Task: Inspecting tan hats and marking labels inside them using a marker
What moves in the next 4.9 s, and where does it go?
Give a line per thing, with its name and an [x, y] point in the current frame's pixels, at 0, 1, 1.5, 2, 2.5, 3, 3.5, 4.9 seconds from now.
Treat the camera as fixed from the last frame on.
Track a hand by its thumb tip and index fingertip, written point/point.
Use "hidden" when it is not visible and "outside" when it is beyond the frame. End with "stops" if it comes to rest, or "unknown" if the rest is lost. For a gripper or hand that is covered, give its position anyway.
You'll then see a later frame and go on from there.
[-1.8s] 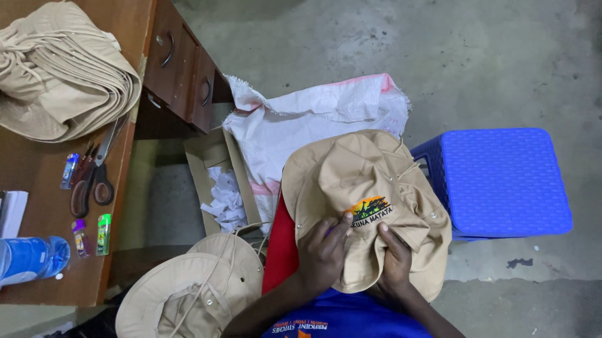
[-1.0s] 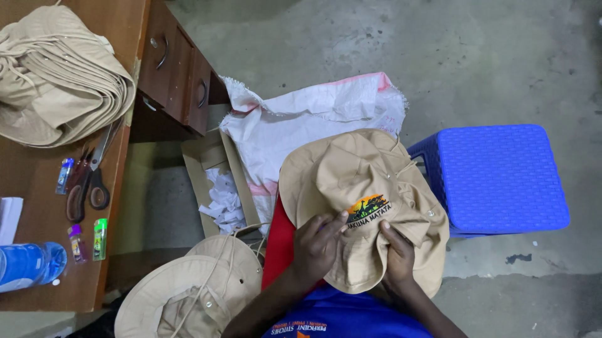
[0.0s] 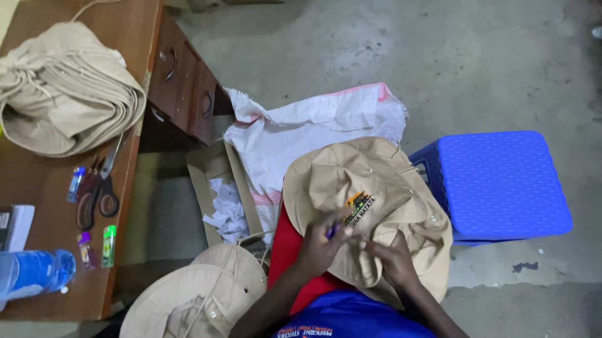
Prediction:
left hand: [349, 235]/[350, 219] [343, 232]/[347, 205] [353, 241]/[357, 219] [352, 239]/[355, 223] [349, 240]/[355, 224] stops
right hand: [360, 245]/[369, 244] [371, 219]/[368, 207] [369, 223]/[369, 213] [367, 222]/[366, 214] [365, 224]/[368, 222] stops

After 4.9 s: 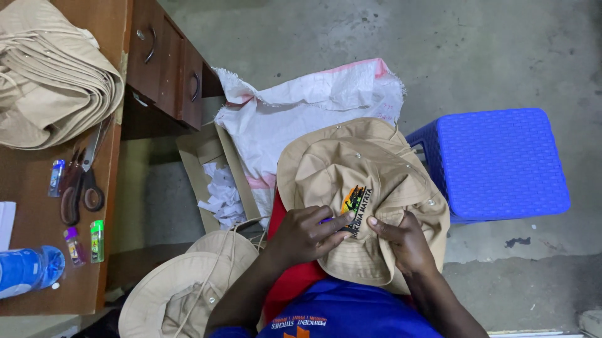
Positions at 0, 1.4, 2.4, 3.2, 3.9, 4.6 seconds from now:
purple thread snips: [331, 222] hidden [338, 227] [337, 227] [330, 235] [328, 232]
right hand: [358, 213]/[359, 213] [356, 214]/[354, 211] [364, 214]/[362, 212] [367, 213]/[363, 211] [379, 212]/[363, 202] [371, 215]/[361, 191]

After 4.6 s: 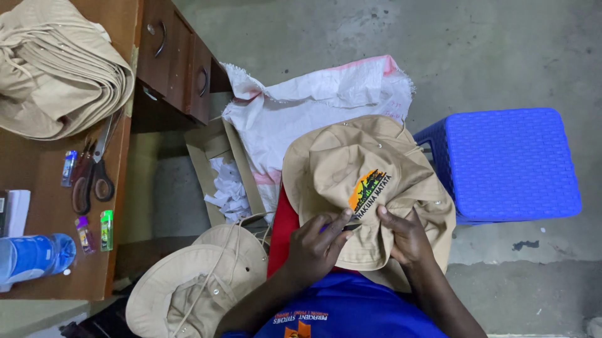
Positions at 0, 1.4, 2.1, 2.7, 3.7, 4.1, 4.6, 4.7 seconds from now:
left hand: [349, 232]/[348, 211] [351, 228]/[351, 208] [344, 223]/[345, 209] [346, 224]/[346, 208] [347, 233]/[352, 220] stops
right hand: [376, 210]/[368, 187] [370, 214]/[363, 200] [384, 208]/[379, 188] [385, 207]/[379, 190] [375, 205]/[375, 193] [371, 203]/[370, 189] [376, 204]/[375, 191] [379, 205]/[379, 195]

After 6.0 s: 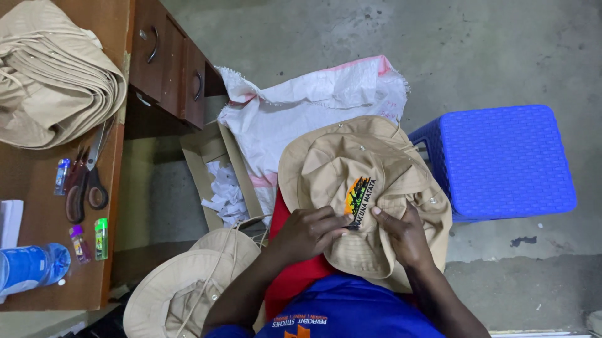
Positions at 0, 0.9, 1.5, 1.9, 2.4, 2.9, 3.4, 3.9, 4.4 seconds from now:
purple thread snips: [340, 226] [340, 223] [334, 223] [334, 223] [341, 222] [342, 224] [343, 224] [335, 218] [333, 216]
right hand: [365, 208]/[366, 197] [374, 211]/[375, 200] [369, 215]/[371, 201] [364, 217]/[368, 196] [364, 213]/[368, 195] [362, 214]/[365, 197] [362, 212]/[365, 201] [361, 212]/[365, 204] [358, 215]/[363, 210]

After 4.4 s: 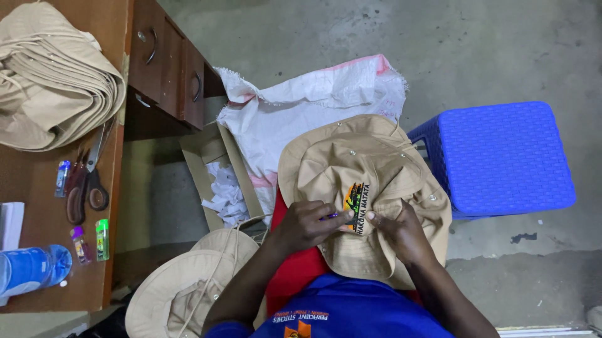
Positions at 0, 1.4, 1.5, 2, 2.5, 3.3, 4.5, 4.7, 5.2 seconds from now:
tan hat with embroidered logo: [361, 203] [361, 204] [363, 205] [364, 197] [387, 158] [334, 183] [367, 189] stops
purple thread snips: [332, 216] hidden hidden [240, 200] hidden hidden [77, 259] stops
white embroidery backing paper: hidden hidden hidden hidden hidden [341, 205] [346, 196] [344, 190] [334, 199]
left hand: [343, 228]/[349, 217] [349, 257]/[374, 248] [323, 218]/[340, 197] [252, 188]/[247, 173] [93, 245]/[66, 245] [88, 248]/[97, 239] [326, 209]/[311, 194] [334, 229]/[343, 217] [339, 235]/[343, 231]
right hand: [357, 215]/[361, 210] [370, 237]/[365, 223] [367, 232]/[369, 210] [369, 222]/[369, 212] [391, 215]/[369, 208] [343, 235]/[335, 222] [370, 197]/[372, 195] [372, 199]/[375, 208] [359, 203]/[367, 205]

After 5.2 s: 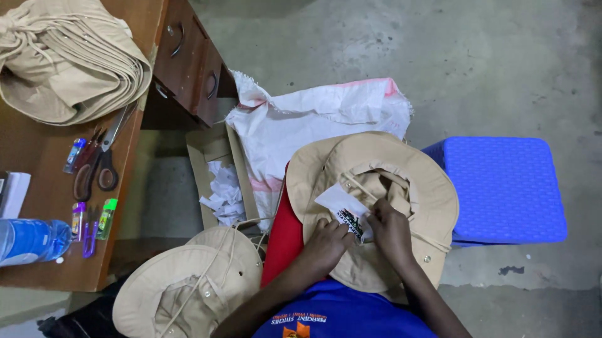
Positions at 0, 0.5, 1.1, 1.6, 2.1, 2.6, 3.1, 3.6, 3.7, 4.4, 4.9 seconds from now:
tan hat with embroidered logo: [378, 207] [373, 209] [373, 207] [372, 206] [371, 208] [371, 218] [375, 217] [369, 212] [370, 213] [381, 215] [385, 212]
white embroidery backing paper: [344, 208] [344, 210] [349, 199] [344, 196] [341, 199] [347, 207] [365, 212] [359, 212] [358, 215] [358, 236] [359, 231]
left hand: [346, 244]/[350, 241] [362, 242]/[351, 238] [359, 239]/[354, 239] [349, 241]/[349, 237] [354, 243]/[349, 237] [363, 261]/[356, 258] [342, 274]/[339, 270] [360, 263]/[351, 272] [361, 261]/[354, 269] [357, 212]/[352, 207] [359, 236]/[353, 231]
right hand: [369, 215]/[376, 217] [365, 210]/[367, 215] [354, 231]/[366, 214] [358, 244]/[351, 234] [359, 237]/[354, 232] [379, 209]/[371, 217] [408, 190]/[402, 201] [452, 141]/[453, 155] [443, 147]/[446, 156] [355, 202]/[357, 203] [379, 178]/[370, 187]

